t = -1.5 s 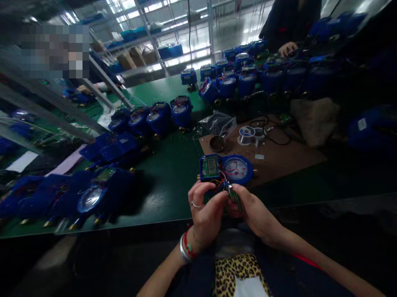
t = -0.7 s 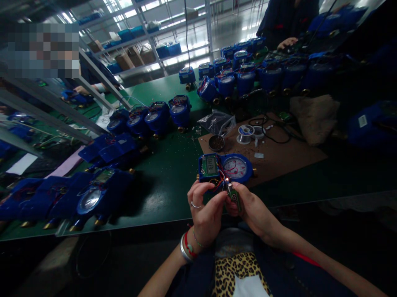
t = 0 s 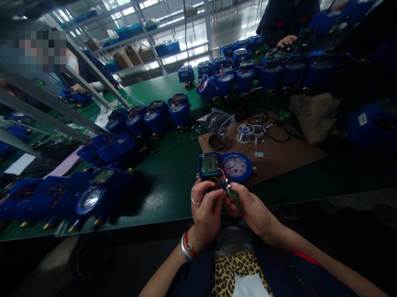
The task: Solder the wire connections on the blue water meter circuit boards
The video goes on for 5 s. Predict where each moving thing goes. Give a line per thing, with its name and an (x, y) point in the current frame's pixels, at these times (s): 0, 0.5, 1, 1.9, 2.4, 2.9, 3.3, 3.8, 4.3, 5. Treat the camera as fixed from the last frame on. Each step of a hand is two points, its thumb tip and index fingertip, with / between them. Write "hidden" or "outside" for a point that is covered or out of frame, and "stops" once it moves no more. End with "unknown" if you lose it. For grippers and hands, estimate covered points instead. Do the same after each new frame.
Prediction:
green lighter: (233, 196) (232, 197) (231, 198) (231, 199) (231, 200) (233, 195) (250, 187) (239, 178) (241, 177) (251, 174)
right hand: (231, 182)/(227, 201) (231, 184)/(227, 201) (230, 184)/(226, 202) (229, 187)/(226, 205) (230, 187)/(226, 206) (233, 182)/(227, 198) (233, 185)/(234, 195) (224, 178)/(234, 191) (225, 178)/(233, 188) (233, 170)/(242, 186)

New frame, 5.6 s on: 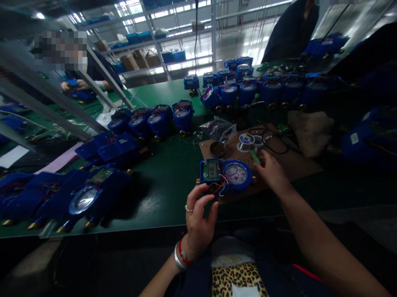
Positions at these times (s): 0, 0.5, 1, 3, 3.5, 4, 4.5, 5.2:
blue water meter with circuit board: (226, 174) (223, 177) (209, 193) (163, 142) stops
blue water meter with circuit board: (368, 142) (368, 142) hidden outside (396, 154) (320, 186) (200, 185) (207, 174)
left hand: (213, 202)/(214, 198) (207, 197)/(199, 185) (195, 201)/(192, 189) unknown
right hand: (256, 162)/(260, 151) (235, 168)/(229, 163) (224, 192)/(223, 182) outside outside/(379, 158) (316, 185)/(292, 181) (213, 181)/(209, 175) (219, 164)/(216, 167)

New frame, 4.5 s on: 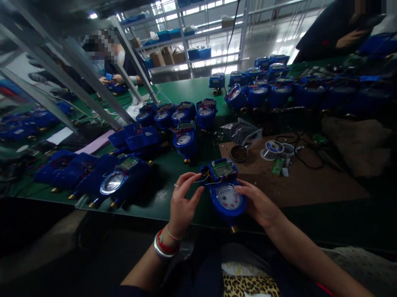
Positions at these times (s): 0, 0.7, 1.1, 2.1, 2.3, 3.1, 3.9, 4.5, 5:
blue water meter with circuit board: (223, 190) (233, 180) (234, 179) (234, 171) (231, 171) (229, 170) stops
left hand: (203, 186)/(203, 175) (220, 162)/(225, 162) (220, 160)/(224, 159) (222, 156)/(224, 156) (221, 155)/(222, 153) (220, 155)/(220, 157) (219, 154)/(218, 156) (222, 159)/(221, 153) (224, 159)/(223, 160)
right hand: (234, 187)/(229, 179) (241, 169)/(236, 172) (241, 169)/(235, 173) (250, 139)/(249, 143) (249, 141)/(248, 143) (229, 148)/(225, 149) (230, 148)/(230, 149) (230, 150)/(228, 150) (229, 154)/(226, 155)

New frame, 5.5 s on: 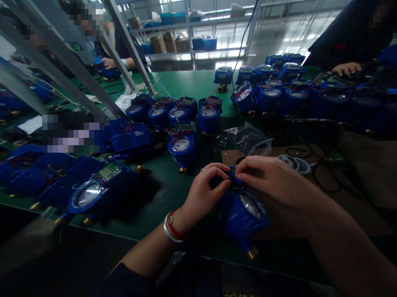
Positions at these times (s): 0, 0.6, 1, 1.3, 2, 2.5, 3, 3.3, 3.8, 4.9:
blue water meter with circuit board: (241, 207) (241, 209) (244, 207) (245, 207) (242, 214) (241, 216) (240, 215) (241, 214) (243, 212) (245, 208)
round tin of soldering flux: (249, 165) (249, 165) (249, 165) (247, 165) (255, 173) (242, 179) (237, 179) (249, 169) (251, 158) (241, 158)
right hand: (239, 175)/(236, 177) (234, 174)/(234, 178) (258, 165)/(250, 152) (248, 173)/(242, 153) (254, 183)/(256, 151) (251, 187)/(238, 163) (247, 188)/(233, 166) (254, 178)/(247, 152) (248, 167)/(254, 148) (286, 119)/(297, 117)

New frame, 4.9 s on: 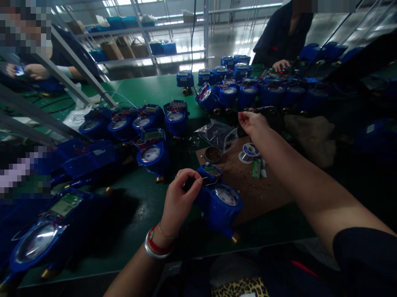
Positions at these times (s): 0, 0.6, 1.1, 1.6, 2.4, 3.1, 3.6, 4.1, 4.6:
black soldering iron: (264, 111) (300, 117) (306, 153) (314, 196) (308, 208) (306, 203) (297, 200) (271, 197) (269, 197)
left hand: (200, 179)/(200, 180) (200, 182)/(200, 184) (201, 184)/(202, 186) stops
right hand: (243, 113)/(250, 111) (279, 117)/(285, 112) unknown

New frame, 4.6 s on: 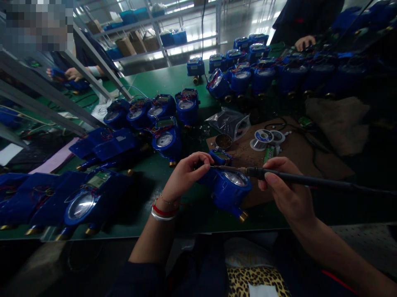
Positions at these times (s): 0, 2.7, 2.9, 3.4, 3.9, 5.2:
blue water meter with circuit board: (229, 183) (220, 185) (223, 184) (226, 182) (227, 180) (230, 179)
left hand: (212, 165)/(211, 167) (213, 167)/(212, 165) (213, 166)/(212, 163) (211, 165)/(212, 165) (218, 164)/(219, 164) (221, 167)/(223, 166)
right hand: (265, 174)/(265, 167) (257, 110)/(261, 104) (255, 121)/(259, 111) (241, 157)/(236, 151) (236, 163)/(230, 158) (238, 162)/(231, 157)

